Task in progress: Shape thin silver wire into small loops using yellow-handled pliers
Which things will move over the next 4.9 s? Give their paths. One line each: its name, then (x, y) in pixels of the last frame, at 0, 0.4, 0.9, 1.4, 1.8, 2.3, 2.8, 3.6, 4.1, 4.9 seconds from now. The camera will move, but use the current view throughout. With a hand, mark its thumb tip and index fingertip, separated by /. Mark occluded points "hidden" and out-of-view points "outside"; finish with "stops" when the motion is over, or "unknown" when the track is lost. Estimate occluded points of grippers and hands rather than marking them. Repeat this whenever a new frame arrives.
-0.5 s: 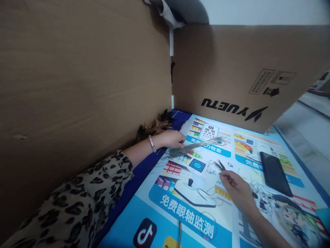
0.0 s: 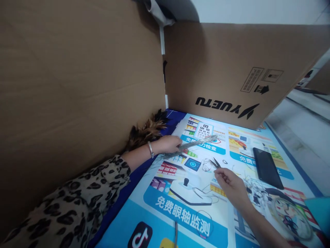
small bunch of short wires: hidden (171, 155) (171, 155) (171, 155) (171, 155) (171, 155) (175, 153) (176, 142) (176, 135) (178, 130)
left hand: (180, 149)/(179, 148) (180, 147)/(178, 146) (174, 146)/(175, 146) (168, 152)/(168, 153) (163, 154)/(164, 156) (159, 157)/(161, 158) (174, 155)/(173, 153) (171, 155)/(171, 155) (171, 141)/(172, 141) (176, 138)/(177, 137)

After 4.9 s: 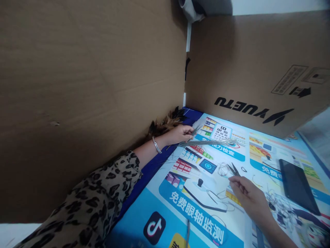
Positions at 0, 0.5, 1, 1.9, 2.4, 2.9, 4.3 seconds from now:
small bunch of short wires: (195, 130) (195, 137) (193, 146) (194, 146) (193, 145) (194, 141) (190, 136)
left hand: (193, 138)/(195, 136) (195, 143)/(196, 145) (194, 149)/(195, 150) (196, 148)/(197, 149) (195, 148)/(197, 150) (194, 143)/(197, 146) (194, 140)/(195, 139)
right hand: (232, 185)/(231, 181) (231, 185)/(230, 182) (232, 185)/(230, 183) (232, 185)/(230, 184) (231, 185)/(229, 183) (233, 186)/(229, 184) (234, 208)/(234, 210)

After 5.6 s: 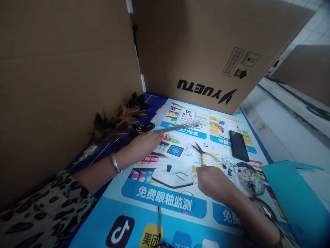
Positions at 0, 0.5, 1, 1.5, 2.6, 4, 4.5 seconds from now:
left hand: (156, 143)/(160, 142) (154, 143)/(159, 143) (174, 170)/(179, 164) (181, 181)/(182, 182) (178, 169)/(179, 173) stops
right hand: (203, 178)/(201, 179) (203, 180)/(202, 179) (198, 177)/(196, 176) (191, 176)/(190, 177) (196, 174)/(195, 176) (196, 177)/(197, 176) (198, 174)/(198, 174)

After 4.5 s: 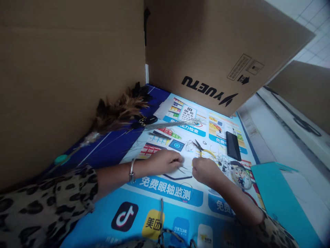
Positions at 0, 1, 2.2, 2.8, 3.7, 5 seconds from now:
thin silver wire piece: (188, 163) (192, 164) (189, 163) (188, 157) (182, 157) (182, 161)
left hand: (181, 164)/(182, 166) (181, 164)/(182, 165) (181, 165)/(182, 166) (184, 160)/(186, 157) (179, 157)/(178, 160) (175, 162)/(180, 164)
right hand: (197, 168)/(197, 168) (206, 169)/(203, 169) (199, 170)/(197, 166) (194, 163)/(190, 157) (185, 161)/(184, 162) (184, 162)/(184, 170)

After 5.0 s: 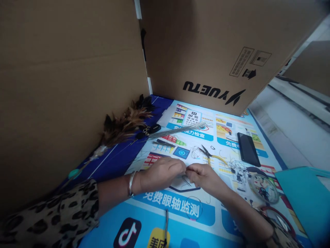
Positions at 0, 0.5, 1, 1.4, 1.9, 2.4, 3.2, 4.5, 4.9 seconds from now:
small bunch of short wires: (162, 144) (162, 144) (162, 144) (162, 144) (162, 144) (162, 144) hidden (164, 127) (175, 144)
thin silver wire piece: (186, 170) (185, 170) (182, 169) (186, 166) (184, 169) (183, 172) (185, 162) (185, 163) (181, 157)
left hand: (178, 172)/(184, 174) (180, 165)/(182, 169) (180, 158)/(180, 162) (181, 165)/(188, 165) (181, 167)/(182, 170) (180, 169)/(181, 171) (163, 143)/(165, 143) (166, 133)/(169, 133) (178, 147)/(179, 151)
right hand: (188, 172)/(189, 181) (188, 171)/(186, 178) (188, 170)/(184, 173) (190, 169)/(187, 174) (188, 171)/(185, 177) (188, 173)/(187, 180) (193, 164)/(189, 167) (192, 165)/(187, 167) (185, 159)/(185, 162)

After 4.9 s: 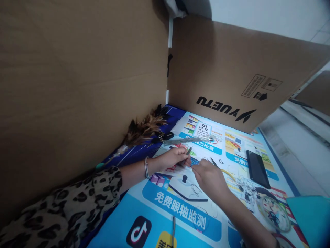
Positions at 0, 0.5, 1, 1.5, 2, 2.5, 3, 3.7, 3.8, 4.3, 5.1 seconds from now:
small bunch of short wires: (188, 153) (185, 155) (185, 158) (185, 157) (185, 157) (185, 158) (183, 160) hidden hidden hidden hidden
left hand: (191, 156)/(190, 160) (187, 160)/(185, 162) (185, 163)/(182, 165) (185, 164)/(181, 166) (187, 163)/(185, 167) (185, 164)/(187, 169) (187, 168)/(185, 168) (187, 163)/(181, 168) (188, 164)/(182, 167) (185, 163)/(179, 165) (185, 163)/(180, 165)
right hand: (196, 169)/(195, 172) (188, 164)/(188, 165) (188, 165)/(189, 165) (189, 165)/(188, 164) (189, 160)/(188, 162) (184, 163)/(183, 156) (188, 159)/(187, 160) (185, 161)/(183, 159) (185, 161)/(183, 160) (186, 159)/(185, 160) (185, 161)/(186, 160)

